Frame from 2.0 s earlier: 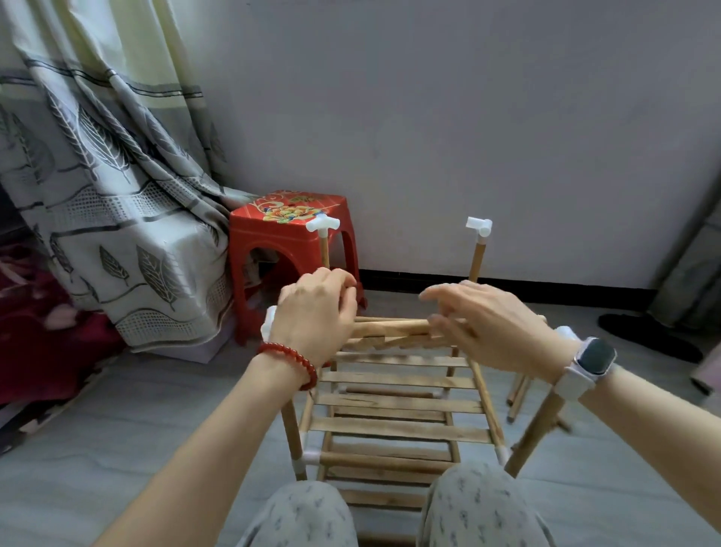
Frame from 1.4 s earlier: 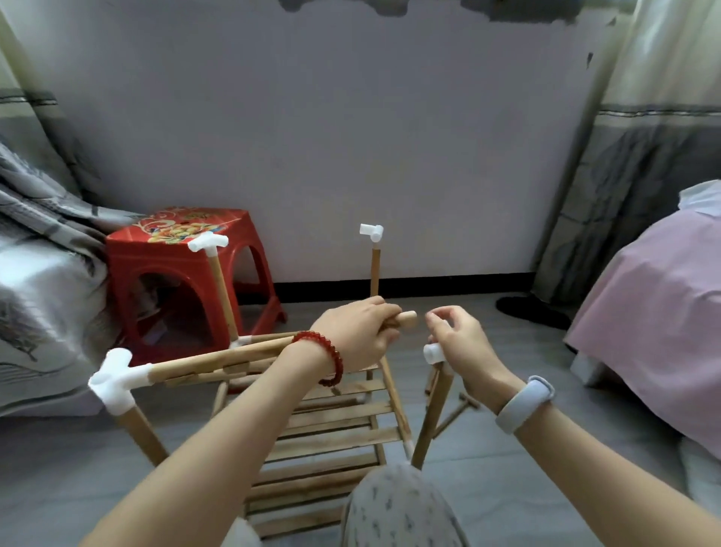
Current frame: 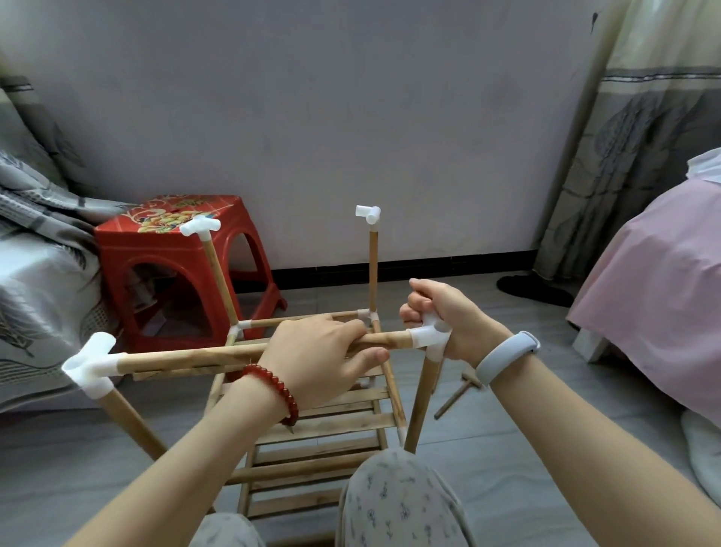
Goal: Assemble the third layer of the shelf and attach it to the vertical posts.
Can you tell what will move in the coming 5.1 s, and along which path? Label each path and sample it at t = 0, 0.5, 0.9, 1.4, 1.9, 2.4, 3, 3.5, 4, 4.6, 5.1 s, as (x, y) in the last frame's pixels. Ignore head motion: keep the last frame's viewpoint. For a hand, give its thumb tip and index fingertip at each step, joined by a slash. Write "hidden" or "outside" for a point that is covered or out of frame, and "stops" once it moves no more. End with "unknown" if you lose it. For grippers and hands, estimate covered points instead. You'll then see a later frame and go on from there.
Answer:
wooden shelf frame with white connectors: (321, 423) (316, 414) (306, 426) (270, 436) (293, 421) (299, 429) (326, 392) (314, 392) (293, 392) (294, 374) (297, 376)
slatted wooden shelf panel: (254, 364) (254, 360) (250, 361) (279, 355) (327, 329) (360, 313) (349, 301) (369, 288) (348, 277) (329, 255) (329, 256)
left hand: (391, 342)/(369, 341) (392, 332)/(374, 333) (371, 336)/(362, 323) (127, 322)/(138, 316) (235, 338)/(251, 335) (326, 296)/(342, 311) (289, 264)/(287, 258) (225, 288)/(213, 281) (202, 299)/(201, 286) (207, 293)/(197, 291) (214, 296)/(195, 290)
right hand: (407, 283)/(428, 307) (407, 298)/(413, 309) (378, 269)/(387, 309) (208, 319)/(245, 350) (320, 286)/(330, 300) (379, 286)/(400, 283) (417, 255)/(411, 240) (332, 351)/(323, 341) (290, 334)/(289, 327) (264, 284)/(268, 277) (261, 280)/(265, 275)

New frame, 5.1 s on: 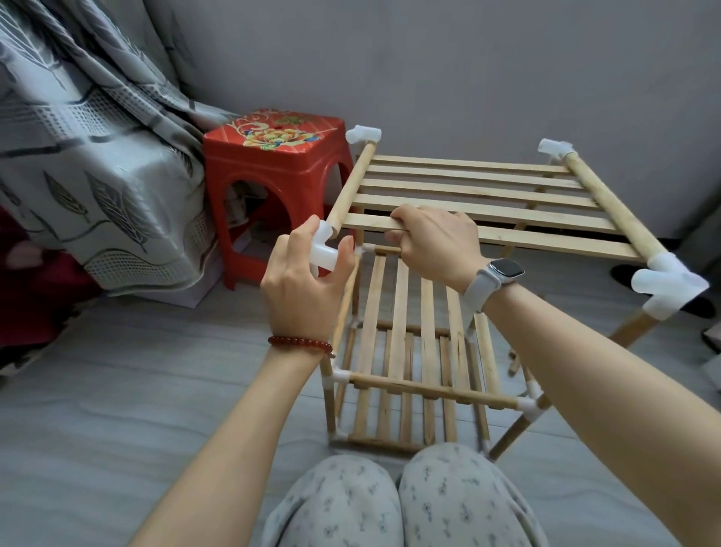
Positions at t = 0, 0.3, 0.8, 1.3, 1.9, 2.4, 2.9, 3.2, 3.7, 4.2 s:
wooden shelf frame with white connectors: (419, 344) (421, 341) (421, 346) (420, 337) (423, 336) (472, 342) (478, 360) (476, 361) (478, 347) (476, 342)
slatted wooden shelf panel: (479, 206) (479, 203) (480, 201) (487, 198) (496, 200) (534, 194) (518, 193) (510, 192) (480, 184) (475, 187)
left hand: (351, 234)/(323, 221) (356, 232)/(326, 218) (366, 227)/(326, 213) (308, 191)/(342, 208) (294, 195)/(345, 207) (460, 255)/(466, 222) (519, 277)/(491, 252) (547, 279)/(486, 259) (544, 275)/(519, 271) (545, 275)/(520, 272)
right hand: (389, 222)/(391, 216) (382, 219)/(390, 215) (383, 217)/(393, 222) (371, 205)/(389, 228) (384, 204)/(398, 233) (499, 228)/(512, 256) (591, 234)/(571, 257) (609, 255)/(589, 263) (615, 244)/(591, 253) (609, 244)/(588, 248)

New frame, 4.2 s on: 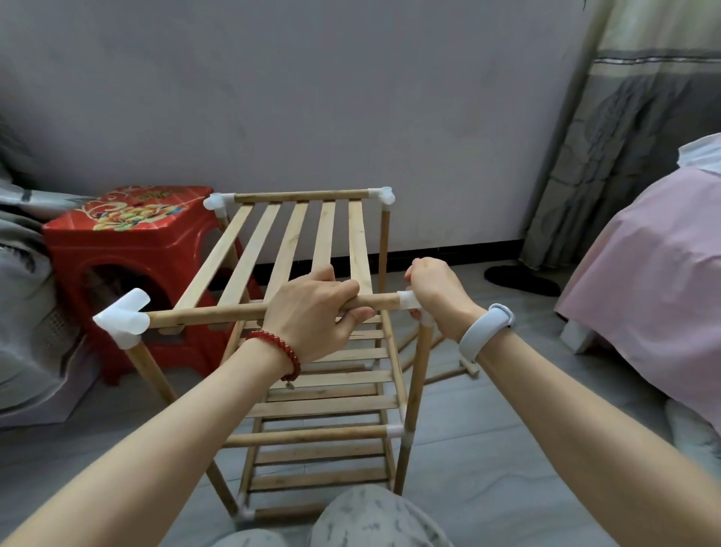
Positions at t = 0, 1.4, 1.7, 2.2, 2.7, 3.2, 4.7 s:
wooden shelf frame with white connectors: (327, 383) (290, 400) (291, 400) (291, 403) (296, 402) (290, 409) (289, 394)
left hand: (366, 310)/(343, 313) (113, 299)/(132, 300) (100, 306)/(119, 304) (113, 301)/(140, 303) (129, 298)/(154, 305) (147, 296)/(148, 320) (190, 278)/(193, 302)
right hand: (416, 270)/(403, 276) (195, 306)/(202, 296) (196, 309)/(208, 301) (185, 323)/(205, 311) (188, 321)/(206, 314) (155, 341)/(185, 316) (194, 329)/(220, 319)

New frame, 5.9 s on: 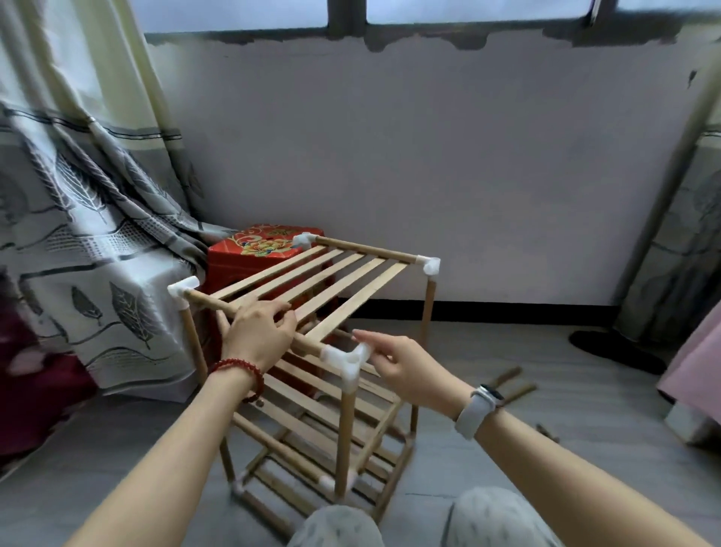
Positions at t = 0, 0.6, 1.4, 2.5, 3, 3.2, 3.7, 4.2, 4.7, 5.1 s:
wooden shelf frame with white connectors: (321, 406) (322, 414) (322, 414) (322, 414) (322, 414) (322, 414) (322, 414) (327, 431) (306, 450) (304, 450)
slatted wooden shelf panel: (315, 284) (295, 292) stops
wooden rod: (517, 396) (517, 396) (517, 396) (493, 503) (510, 470) (514, 428) (508, 362) (423, 345) (350, 368) (347, 368)
wooden rod: (504, 378) (504, 378) (504, 378) (487, 484) (497, 489) stops
left hand: (291, 304)/(294, 300) (480, 358)/(478, 350) (480, 415)/(470, 392) (464, 533)/(453, 533) (454, 472)/(447, 461) (450, 417)/(445, 411) (420, 334)/(410, 335) (278, 356)/(282, 366) (169, 396)/(204, 369) (170, 380)/(193, 346)
right hand: (370, 348)/(350, 327) (523, 395)/(516, 402) (490, 475)/(517, 451) (481, 500)/(488, 512) (498, 468)/(498, 463) (493, 421)/(491, 417) (481, 350)/(468, 333) (379, 352)/(363, 335) (297, 392)/(282, 372) (284, 394)/(273, 379)

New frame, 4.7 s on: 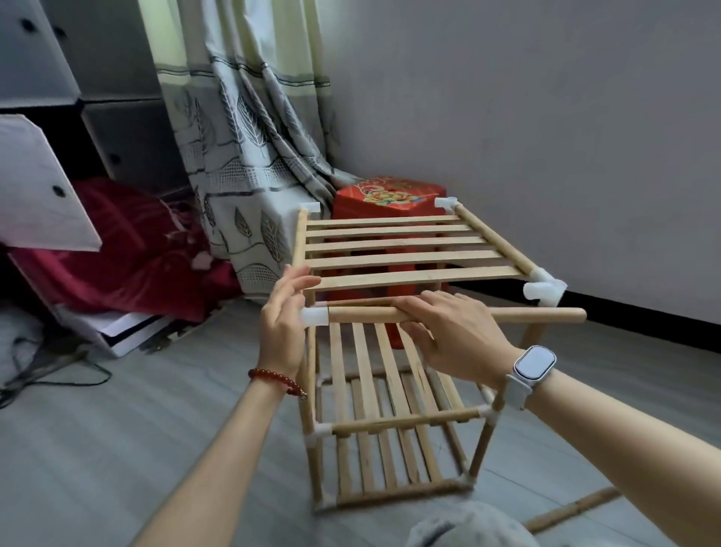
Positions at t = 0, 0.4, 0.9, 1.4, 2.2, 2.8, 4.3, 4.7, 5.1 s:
slatted wooden shelf panel: (400, 248) (400, 248) (400, 248) (400, 248) (364, 252) (368, 253) (394, 246) stops
wooden rod: (451, 315) (450, 317) (439, 317) (434, 320) (426, 329) (426, 329) (396, 325) (389, 316) (390, 317)
left hand: (296, 295)/(325, 280) (299, 283)/(319, 259) (302, 290)/(331, 281) (308, 285)/(334, 281) (503, 276)/(529, 251) (508, 265)/(527, 250) (515, 320)/(506, 317) (509, 304)/(504, 299) (508, 305)/(503, 300)
right hand: (397, 321)/(386, 302) (386, 319)/(377, 305) (361, 320)/(366, 313) (352, 316)/(349, 309) (516, 279)/(510, 295) (522, 280)/(525, 294) (536, 282)/(523, 301) (544, 283)/(533, 303) (543, 282)/(528, 301)

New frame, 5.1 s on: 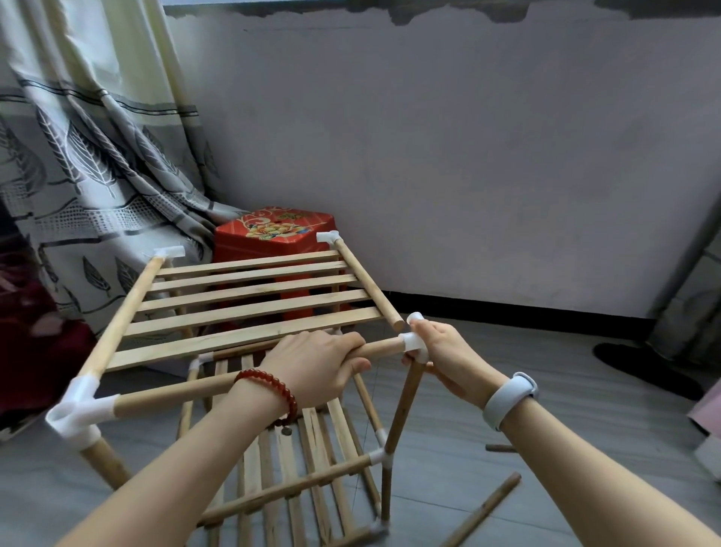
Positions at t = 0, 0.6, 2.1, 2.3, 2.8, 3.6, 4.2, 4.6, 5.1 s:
wooden shelf frame with white connectors: (293, 451) (270, 463) (202, 491) (191, 483) (199, 480) (203, 473) (205, 467) (196, 463) (192, 467)
slatted wooden shelf panel: (242, 305) (227, 301) (188, 304) (189, 297) (188, 298) (191, 300) (196, 301) (190, 298) (190, 298)
wooden rod: (265, 376) (199, 379) (86, 365) (69, 360) (72, 356) (77, 358) (83, 357) (85, 347) (81, 344)
left hand: (372, 351)/(370, 344) (345, 371)/(320, 383) (203, 409)/(171, 407) (182, 412)/(149, 416) (182, 414)/(142, 398) (170, 388)/(155, 416) (165, 387)/(156, 416) (161, 369)/(152, 397) (160, 375)/(156, 371)
right hand: (408, 317)/(397, 338) (377, 334)/(346, 368) (205, 391)/(186, 386) (198, 376)/(193, 374) (202, 401)/(194, 381) (235, 383)/(220, 349) (245, 314)/(248, 349) (231, 312)/(232, 345) (231, 323)/(232, 344)

